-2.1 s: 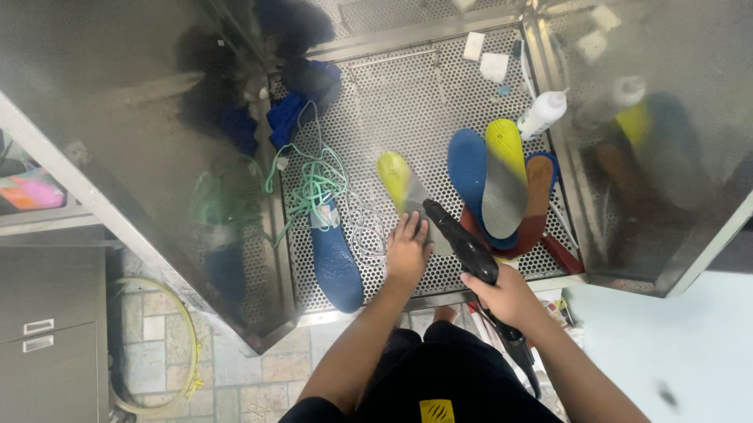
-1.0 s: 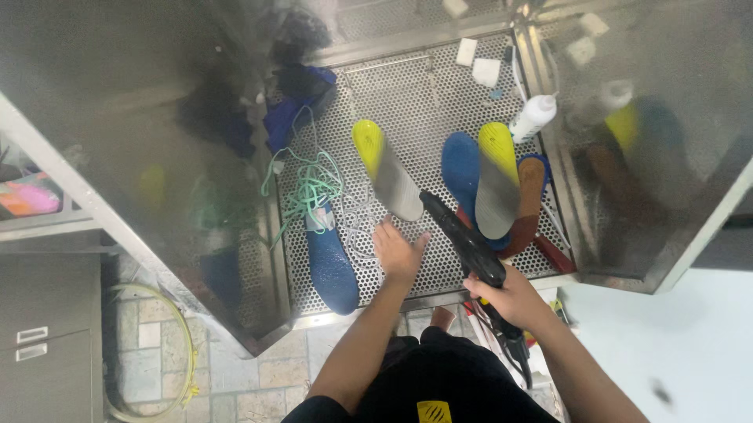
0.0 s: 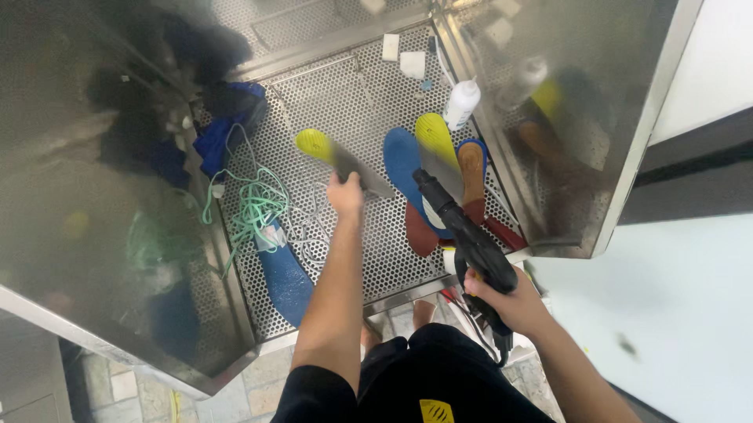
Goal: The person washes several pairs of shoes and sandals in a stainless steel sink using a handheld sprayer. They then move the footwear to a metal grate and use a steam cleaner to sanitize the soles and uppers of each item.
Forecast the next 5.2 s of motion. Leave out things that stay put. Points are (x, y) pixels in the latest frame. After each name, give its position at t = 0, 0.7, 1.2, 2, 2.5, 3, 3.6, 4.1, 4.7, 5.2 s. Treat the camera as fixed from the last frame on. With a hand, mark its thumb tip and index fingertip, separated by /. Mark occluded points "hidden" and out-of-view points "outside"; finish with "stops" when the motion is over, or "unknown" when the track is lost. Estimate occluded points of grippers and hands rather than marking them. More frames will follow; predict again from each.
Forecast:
black steam cleaner gun: (473, 241) (463, 248) (453, 260) (443, 256) (439, 259) (439, 254) (436, 245) (430, 241) (424, 245) (423, 244)
yellow and grey insole: (342, 163) (467, 211) stops
blue insole: (284, 274) (297, 280) (263, 301) (360, 227) (378, 225) (380, 221) (383, 220) (380, 218) stops
mint green shoelaces: (253, 202) (253, 202) (253, 202) (257, 218) (285, 230) stops
grey shoelace: (311, 226) (311, 226) (311, 226) (249, 272) (250, 283) stops
left hand: (355, 175)/(341, 163) (313, 274)/(273, 269) (268, 302)/(265, 287) (298, 238)/(264, 231) (399, 268)/(378, 259) (406, 264)/(402, 240) (402, 267)/(403, 241) (397, 267)/(400, 239) stops
right hand: (469, 286)/(470, 281) (460, 285)/(458, 278) (449, 293)/(447, 286) (443, 287)/(447, 289) (432, 283)/(448, 294) (429, 274)/(443, 286) (426, 264)/(438, 281) (421, 260)/(432, 275) (415, 262)/(428, 279) (414, 263)/(425, 281)

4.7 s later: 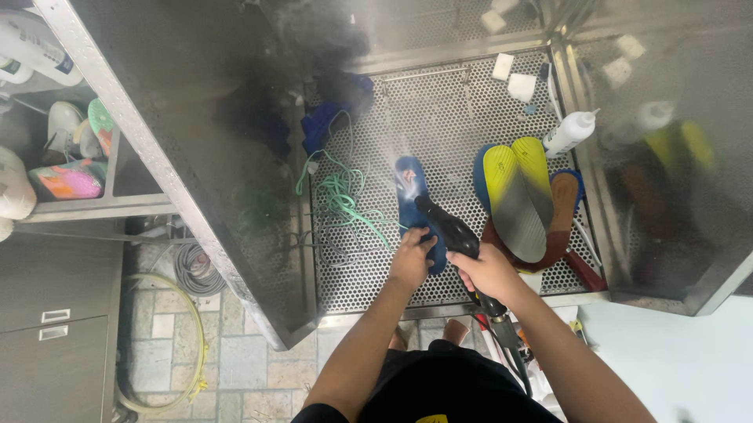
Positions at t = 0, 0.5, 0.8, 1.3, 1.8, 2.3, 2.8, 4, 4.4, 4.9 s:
black steam cleaner gun: (459, 239) (458, 238) (458, 237) (457, 238) (464, 240) (469, 243) (477, 249) (458, 227) (452, 233) (465, 234)
blue insole: (415, 214) (416, 217) (416, 219) (418, 218) (416, 217) (412, 214) (397, 220) (402, 194) stops
left hand: (430, 265)/(434, 238) (429, 269)/(434, 242) (428, 270)/(434, 243) (429, 268)/(435, 241) (428, 266)/(433, 240) (439, 265)/(435, 242) (397, 213)/(406, 197) (427, 247)/(423, 231) (424, 248)/(422, 231) (416, 228)/(391, 207)
right hand: (449, 255)/(460, 272) (448, 255)/(458, 274) (448, 253)/(458, 271) (446, 254)/(459, 273) (453, 258)/(459, 270) (461, 268)/(470, 279) (468, 282)/(472, 281) (449, 249)/(457, 265) (444, 255)/(454, 271) (455, 255)/(457, 260)

